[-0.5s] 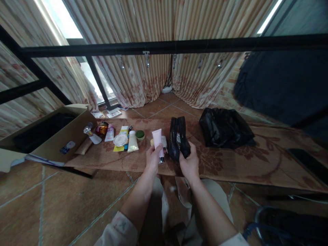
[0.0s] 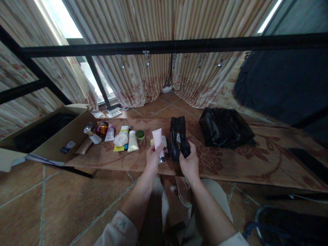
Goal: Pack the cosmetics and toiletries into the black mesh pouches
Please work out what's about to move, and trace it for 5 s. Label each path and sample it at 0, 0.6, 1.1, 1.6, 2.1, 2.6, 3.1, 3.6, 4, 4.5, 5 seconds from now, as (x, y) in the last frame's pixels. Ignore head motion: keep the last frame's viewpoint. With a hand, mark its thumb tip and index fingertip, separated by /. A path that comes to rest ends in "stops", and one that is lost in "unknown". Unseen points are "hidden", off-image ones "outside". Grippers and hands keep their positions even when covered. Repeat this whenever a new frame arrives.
left hand: (164, 144)/(163, 147) (164, 144)/(163, 147) (163, 144)/(163, 145) (162, 143)/(160, 145) (162, 144)/(161, 145) (164, 144)/(163, 146) (160, 142)/(163, 145) (159, 141)/(165, 147) stops

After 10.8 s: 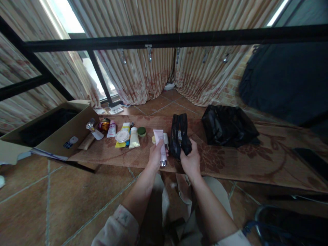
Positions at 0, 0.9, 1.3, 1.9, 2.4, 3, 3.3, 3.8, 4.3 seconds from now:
left hand: (164, 139)/(166, 146) (164, 139)/(166, 146) (164, 139)/(166, 147) (163, 139)/(166, 147) (158, 137)/(166, 146) stops

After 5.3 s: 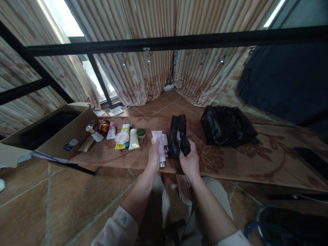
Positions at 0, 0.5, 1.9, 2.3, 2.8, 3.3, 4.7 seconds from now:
pale pink tube with silver cap: (160, 148) (158, 146) (181, 141) (184, 142) (182, 146) (182, 140) (182, 140)
left hand: (158, 139)/(165, 145) (156, 141)/(160, 143) (178, 138)/(178, 135) (182, 131)/(181, 129) (186, 134)/(183, 136) (177, 127)/(171, 124) (159, 144)/(152, 137)
right hand: (180, 149)/(185, 139) (181, 148)/(188, 138) (192, 147)/(194, 139) (191, 144)/(193, 139) (191, 144)/(192, 140) (190, 145)/(190, 140) (191, 142)/(196, 138)

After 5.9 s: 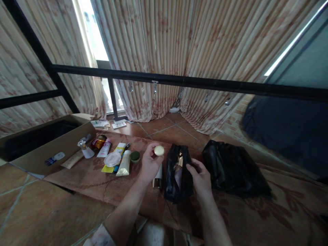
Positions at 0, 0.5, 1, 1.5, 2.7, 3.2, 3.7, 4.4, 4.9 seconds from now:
left hand: (164, 156)/(161, 147) (160, 150)/(165, 145) (161, 151)/(166, 148) (161, 153)/(165, 146) (167, 154)/(167, 149) (166, 154)/(166, 148) (169, 157)/(167, 148) (172, 160)/(169, 146) (173, 161)/(171, 148)

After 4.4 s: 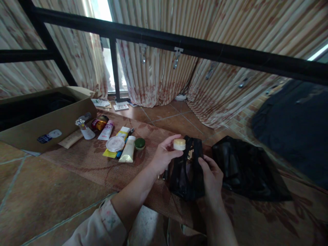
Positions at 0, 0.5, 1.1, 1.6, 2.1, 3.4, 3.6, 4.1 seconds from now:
small cream jar with yellow lid: (179, 144) (182, 146) (180, 142) (180, 143) (181, 143) (188, 150) (189, 150) (190, 154)
left hand: (186, 154)/(182, 137) (188, 155)/(185, 140) (183, 147)/(183, 146) (180, 147)/(181, 148) (181, 146)/(183, 147) (191, 155)/(191, 152) (191, 156)/(191, 152) (191, 161)/(191, 154)

